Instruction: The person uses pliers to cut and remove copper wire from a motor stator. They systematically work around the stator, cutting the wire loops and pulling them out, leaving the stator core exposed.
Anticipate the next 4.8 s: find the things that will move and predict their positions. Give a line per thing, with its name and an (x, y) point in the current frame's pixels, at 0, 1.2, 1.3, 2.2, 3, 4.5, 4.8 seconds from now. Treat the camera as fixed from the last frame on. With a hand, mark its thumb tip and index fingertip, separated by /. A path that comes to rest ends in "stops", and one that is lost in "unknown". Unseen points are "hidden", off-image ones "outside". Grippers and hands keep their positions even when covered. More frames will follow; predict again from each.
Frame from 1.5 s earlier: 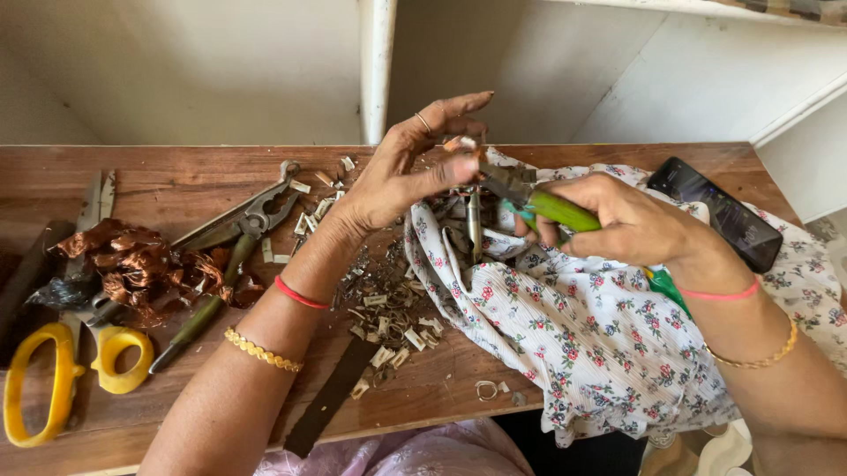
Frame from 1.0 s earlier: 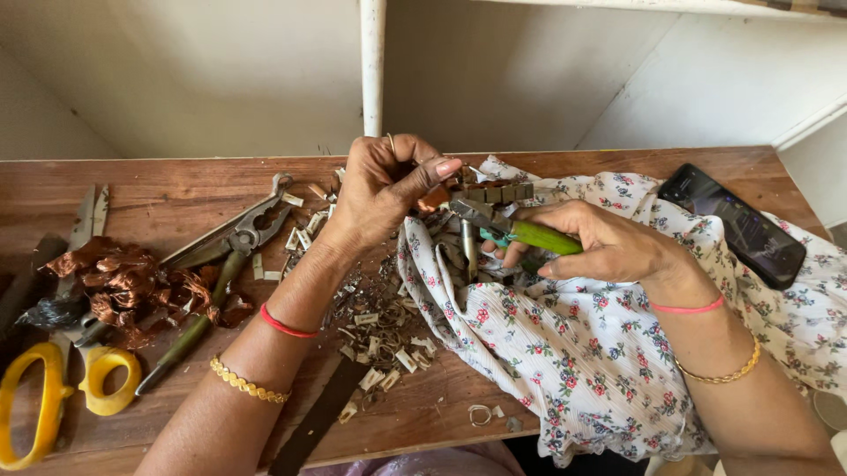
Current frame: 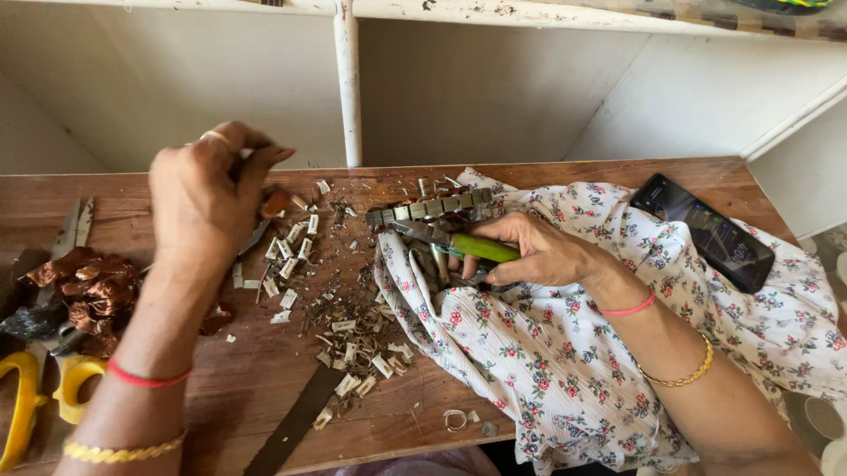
green-handled cutting pliers: (453, 242) (503, 174) (505, 163) (453, 201) stops
small coil of copper wire: (274, 202) (161, 227) stops
left hand: (269, 133)/(269, 146) (429, 238)/(413, 178) (431, 226)/(419, 189) (423, 223)/(405, 193) (419, 220)/(404, 199) stops
right hand: (494, 284)/(471, 278) (517, 236)/(513, 229) (516, 226)/(514, 219) (455, 241)/(453, 178) (446, 229)/(447, 180) stops

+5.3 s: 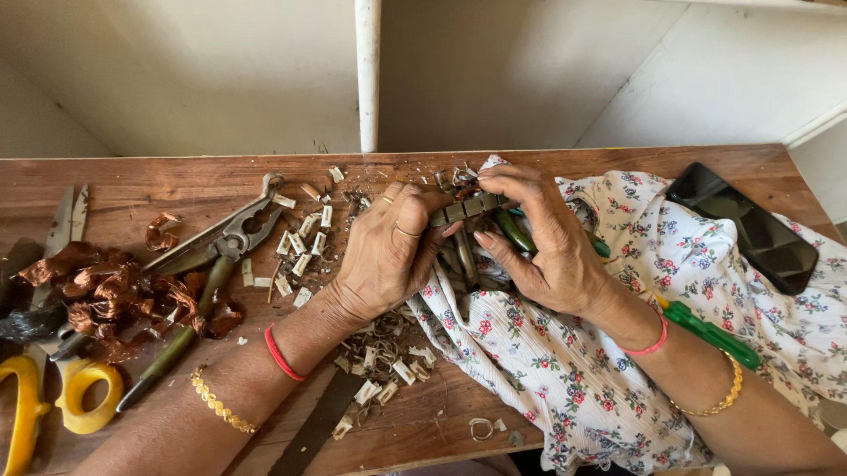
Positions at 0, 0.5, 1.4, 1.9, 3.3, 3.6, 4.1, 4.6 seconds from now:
left hand: (449, 226)/(439, 201) (451, 227)/(441, 199) (418, 195)/(412, 198) (409, 187)/(404, 202) (407, 183)/(395, 200) (409, 179)/(399, 201) (418, 187)/(390, 204) (418, 194)/(398, 205)
right hand: (479, 235)/(489, 180) (481, 233)/(493, 179) (499, 210)/(506, 177) (501, 213)/(506, 176) (504, 212)/(511, 177) stops

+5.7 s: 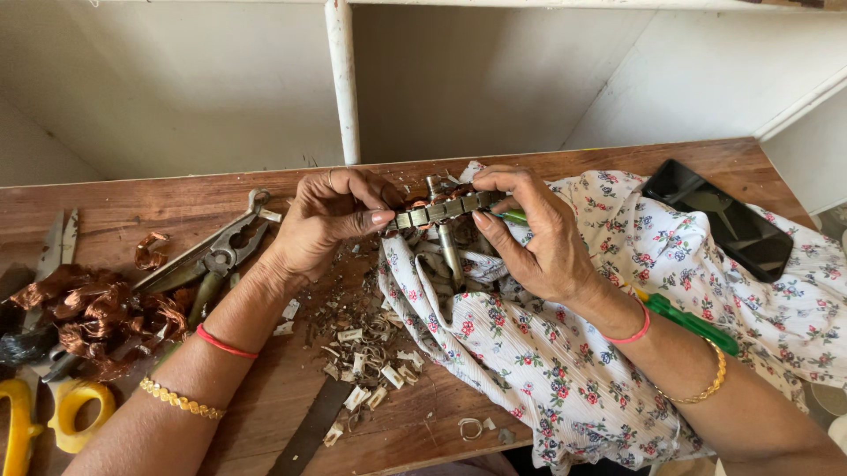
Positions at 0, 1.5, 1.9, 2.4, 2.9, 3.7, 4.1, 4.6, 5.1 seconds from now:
left hand: (387, 220)/(376, 209) (388, 218)/(376, 214) (393, 223)/(370, 213) (388, 213)/(375, 215) (418, 240)/(409, 203) (442, 242)/(405, 175) (427, 222)/(402, 183) (422, 221)/(401, 179) (424, 226)/(399, 175)
right hand: (479, 216)/(482, 182) (478, 217)/(481, 185) (481, 215)/(483, 184) (477, 214)/(486, 183) (475, 218)/(501, 186) (488, 196)/(487, 196) (488, 196)/(495, 199) (485, 198)/(491, 203) (489, 199)/(497, 210)

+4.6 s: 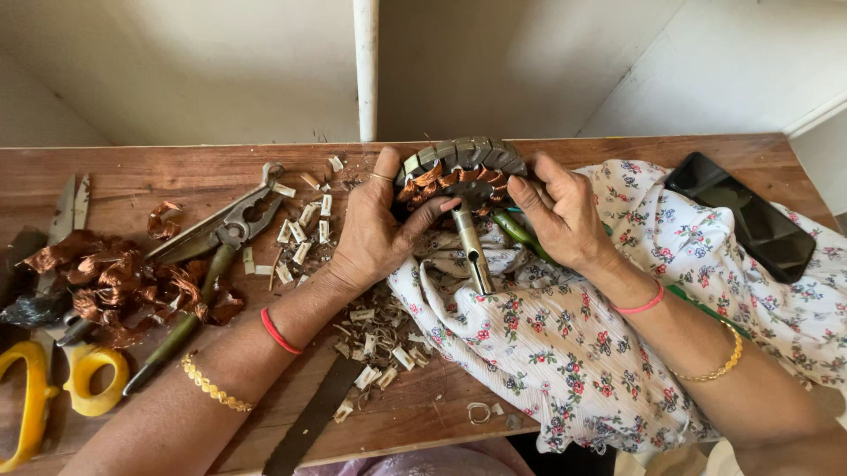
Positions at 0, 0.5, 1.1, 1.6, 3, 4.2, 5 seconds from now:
green-handled cutting pliers: (506, 221) (506, 221) (506, 221) (506, 221) (510, 204) (507, 213) (509, 214)
motor stator with shaft: (459, 188) (459, 190) (464, 200) (467, 194) (484, 238) (460, 192) (461, 191)
left hand: (447, 201)/(428, 157) (448, 207)/(425, 153) (448, 209)/(422, 145) (453, 209)/(427, 167) (468, 257)/(457, 212) (452, 208)/(428, 177) (450, 208)/(431, 178)
right hand: (511, 181)/(516, 186) (515, 182)/(522, 194) (542, 159)/(530, 158) (537, 168)/(558, 121) (530, 241)/(507, 191) (508, 233)/(533, 181) (520, 235)/(541, 194)

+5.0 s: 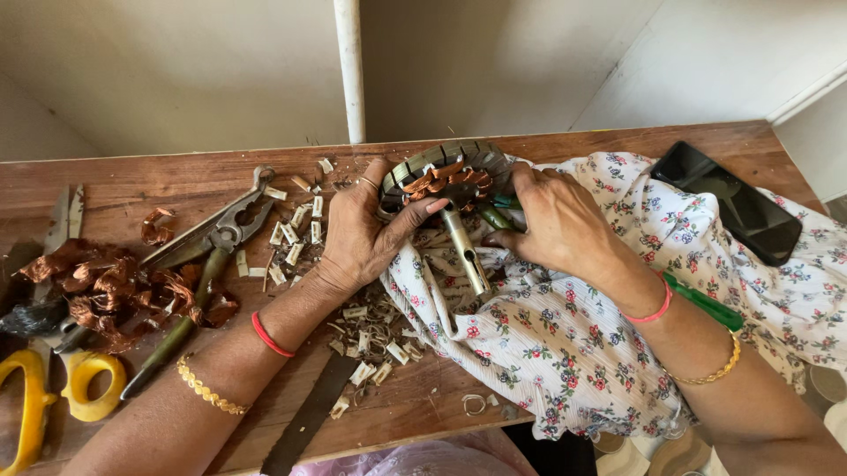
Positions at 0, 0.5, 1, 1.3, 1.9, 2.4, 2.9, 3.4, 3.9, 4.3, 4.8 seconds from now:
green-handled cutting pliers: (495, 210) (498, 213) (505, 212) (522, 190) (598, 153) (559, 165) (553, 158) stops
left hand: (435, 205)/(415, 176) (438, 206)/(412, 172) (436, 205)/(410, 171) (436, 205)/(413, 172) (435, 203)/(410, 174) (437, 203)/(412, 174) (434, 207)/(407, 173) (441, 243)/(421, 155) (395, 233)/(386, 184) (382, 221)/(370, 180) (385, 228)/(363, 184)
right hand: (506, 230)/(526, 189) (518, 247)/(525, 203) (526, 238)/(532, 195) (527, 217)/(543, 177) (579, 176)/(582, 118) (536, 186)/(538, 137) (504, 186)/(514, 145) (508, 189)/(514, 154) stops

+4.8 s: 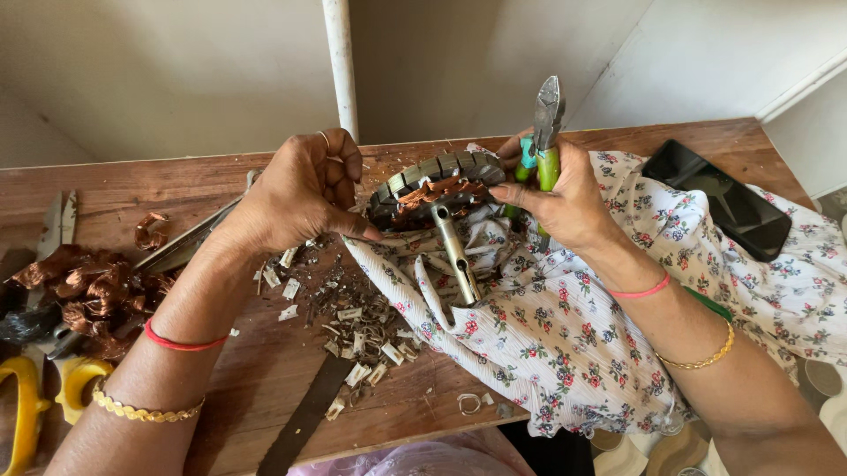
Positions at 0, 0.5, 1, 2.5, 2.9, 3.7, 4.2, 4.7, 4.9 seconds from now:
green-handled cutting pliers: (541, 153) (542, 152) (539, 150) (501, 283) (614, 215) (561, 167) (513, 173) (508, 174) (519, 182)
motor stator with shaft: (437, 200) (436, 192) (436, 197) (399, 184) (392, 182) (418, 185) (426, 186) stops
white floral cloth: (578, 296) (577, 298) (591, 303) (595, 319) (604, 305) (582, 298) stops
left hand: (375, 229)/(353, 185) (345, 285)/(346, 261) (444, 326)/(440, 331) (399, 194)/(385, 158) (395, 190)/(380, 156) (428, 198)/(406, 178) (434, 193)/(416, 156) stops
right hand: (494, 193)/(504, 156) (493, 193)/(503, 163) (492, 193)/(504, 158) (502, 298)/(481, 267) (589, 233)/(597, 204) (520, 195)/(534, 148) (483, 202)/(491, 150) (486, 208)/(497, 168) (494, 211)/(503, 168)

